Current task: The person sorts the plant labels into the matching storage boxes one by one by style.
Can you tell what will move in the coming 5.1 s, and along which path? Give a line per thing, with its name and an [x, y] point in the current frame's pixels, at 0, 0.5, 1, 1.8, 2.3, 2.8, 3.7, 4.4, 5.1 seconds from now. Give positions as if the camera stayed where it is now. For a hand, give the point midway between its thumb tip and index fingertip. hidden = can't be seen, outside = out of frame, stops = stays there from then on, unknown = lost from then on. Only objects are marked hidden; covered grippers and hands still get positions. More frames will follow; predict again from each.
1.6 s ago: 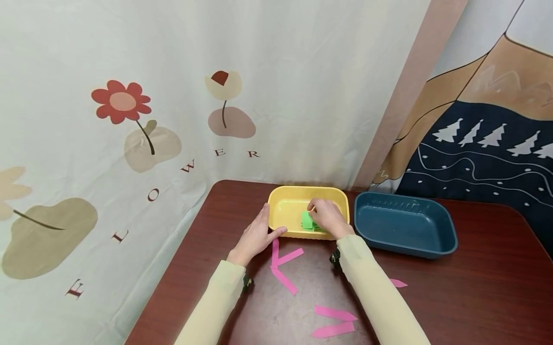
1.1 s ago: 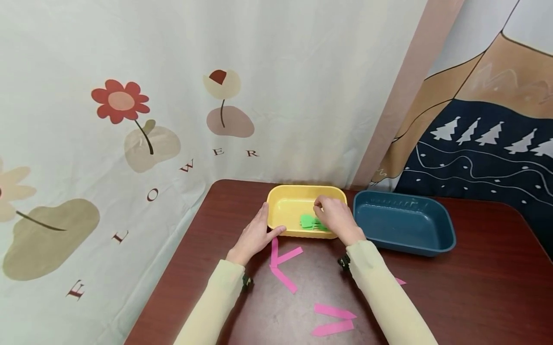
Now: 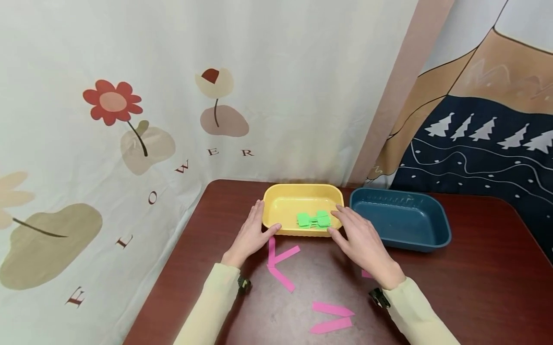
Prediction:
pink pointed plant label: [367, 274] [367, 274] [367, 274] [367, 274] [382, 270] [379, 270] [378, 273] [382, 270] [391, 236]
left hand: [263, 213] [263, 214] [282, 219] [343, 236] [348, 240] unknown
right hand: [323, 223] [358, 229] [382, 246] [374, 273] [374, 276] [377, 277] [376, 277] [382, 275] [392, 242]

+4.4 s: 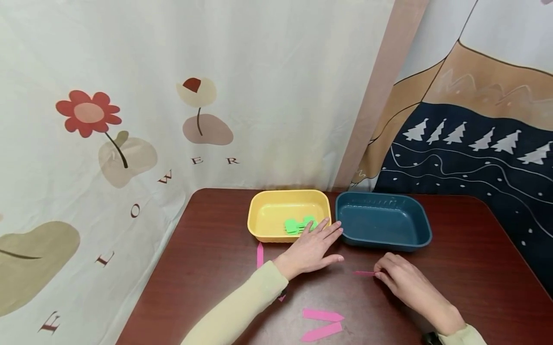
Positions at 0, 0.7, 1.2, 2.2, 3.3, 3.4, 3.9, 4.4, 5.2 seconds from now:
pink pointed plant label: [368, 273] [376, 239] [369, 225] [362, 227] stops
pink pointed plant label: [323, 315] [323, 315] [323, 315] [323, 315] [323, 315] [323, 315] [323, 315] [323, 315] [313, 311]
right hand: [369, 276] [377, 243] [369, 227] [361, 226] [353, 246] [349, 250] [323, 277] [308, 303] [313, 314]

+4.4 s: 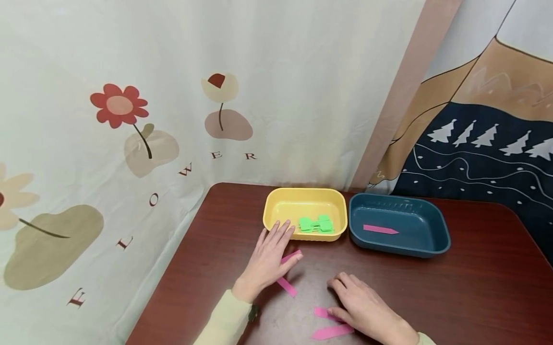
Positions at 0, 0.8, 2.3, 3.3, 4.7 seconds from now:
pink pointed plant label: [324, 313] [327, 310] [354, 281] [383, 249] [375, 226]
right hand: [320, 302] [325, 313] [350, 283] [379, 251] [371, 226]

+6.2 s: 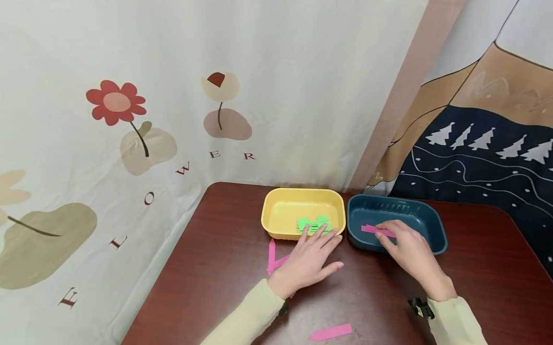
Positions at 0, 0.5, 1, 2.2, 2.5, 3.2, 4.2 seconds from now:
pink pointed plant label: [332, 333] [332, 333] [332, 333] [328, 331] [328, 322] [329, 314] [357, 272]
left hand: [335, 251] [313, 247] [302, 245] [303, 244] unknown
right hand: [370, 233] [364, 256] [350, 279] [326, 328] [328, 324] [330, 319] [357, 275]

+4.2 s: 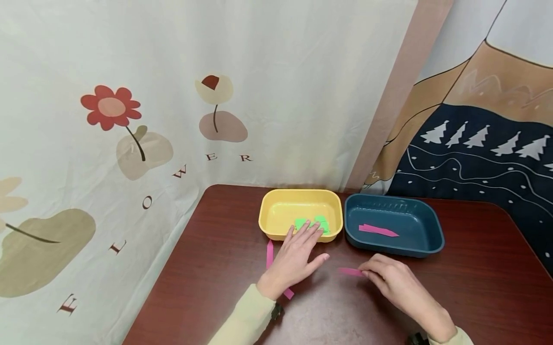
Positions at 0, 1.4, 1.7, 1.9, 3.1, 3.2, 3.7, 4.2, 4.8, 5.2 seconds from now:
pink pointed plant label: [354, 272] [376, 224] [375, 225] [375, 227] [378, 230] stops
right hand: [354, 275] [376, 224] [374, 225] [374, 228] [411, 232] [415, 234] [418, 240] [417, 242] unknown

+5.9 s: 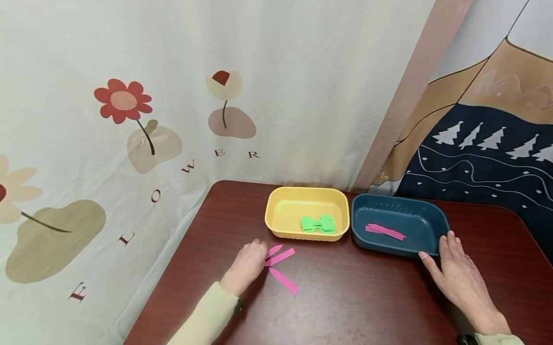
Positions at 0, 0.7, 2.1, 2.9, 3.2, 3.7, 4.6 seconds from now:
pink pointed plant label: [272, 251] [272, 252] [297, 243] [355, 238] [373, 235] [389, 231] [394, 233]
left hand: [254, 256] [255, 257] [285, 245] [339, 239] [356, 236] [372, 231] [378, 233]

